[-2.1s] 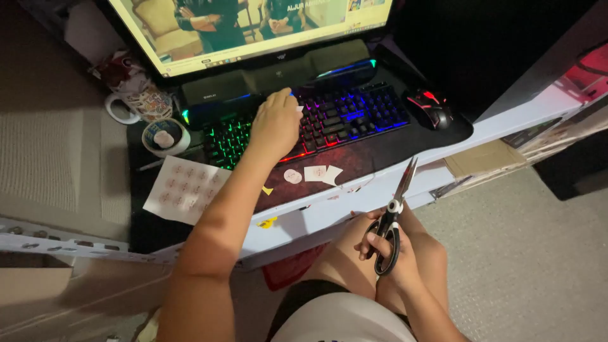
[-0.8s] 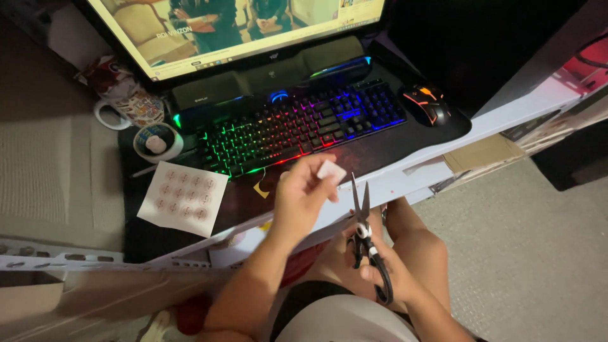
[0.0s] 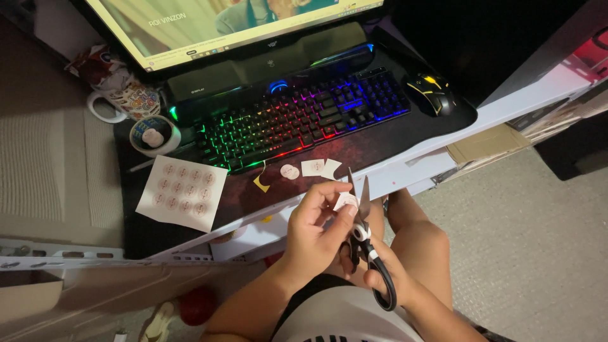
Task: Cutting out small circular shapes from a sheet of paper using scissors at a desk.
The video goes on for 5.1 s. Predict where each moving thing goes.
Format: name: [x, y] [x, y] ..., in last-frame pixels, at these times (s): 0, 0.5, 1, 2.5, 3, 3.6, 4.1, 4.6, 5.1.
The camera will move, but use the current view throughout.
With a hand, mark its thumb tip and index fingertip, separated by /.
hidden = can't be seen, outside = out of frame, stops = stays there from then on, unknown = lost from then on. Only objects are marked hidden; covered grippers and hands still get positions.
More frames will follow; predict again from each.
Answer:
right hand: [372, 277]/[338, 234] [373, 278]/[338, 231] [373, 273]/[338, 244] [373, 271]/[340, 252] [371, 270]/[339, 242] [373, 270]/[339, 242] [374, 271]/[341, 239] [374, 271]/[343, 248] [375, 272]/[342, 241]

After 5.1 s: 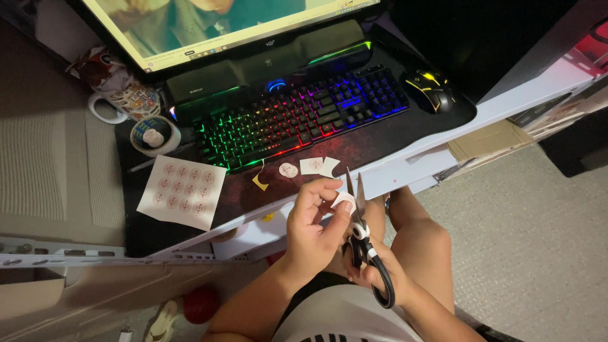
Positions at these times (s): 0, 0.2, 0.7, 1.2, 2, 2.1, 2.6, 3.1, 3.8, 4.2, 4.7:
left hand: [344, 205]/[337, 186] [345, 205]/[340, 187] [346, 205]/[340, 188] [345, 205]/[339, 188] [348, 208]/[340, 218] [347, 208]/[341, 219] [349, 207]/[346, 221] [348, 208]/[339, 225] [347, 212]/[336, 230] stops
right hand: [371, 272]/[339, 240] [371, 271]/[339, 236] [371, 272]/[342, 244] [370, 271]/[341, 246] [369, 273]/[340, 237] [369, 273]/[340, 243] [369, 274]/[343, 249] [369, 273]/[343, 248] [371, 277]/[341, 251] [371, 278]/[341, 256] [370, 280]/[339, 250]

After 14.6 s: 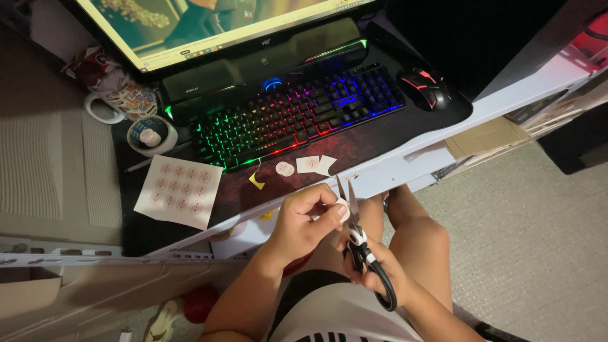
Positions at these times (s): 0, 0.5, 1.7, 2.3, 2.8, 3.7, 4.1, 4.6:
left hand: [343, 207]/[333, 219] [343, 207]/[334, 220] [351, 211]/[340, 231] [352, 210]/[345, 227] stops

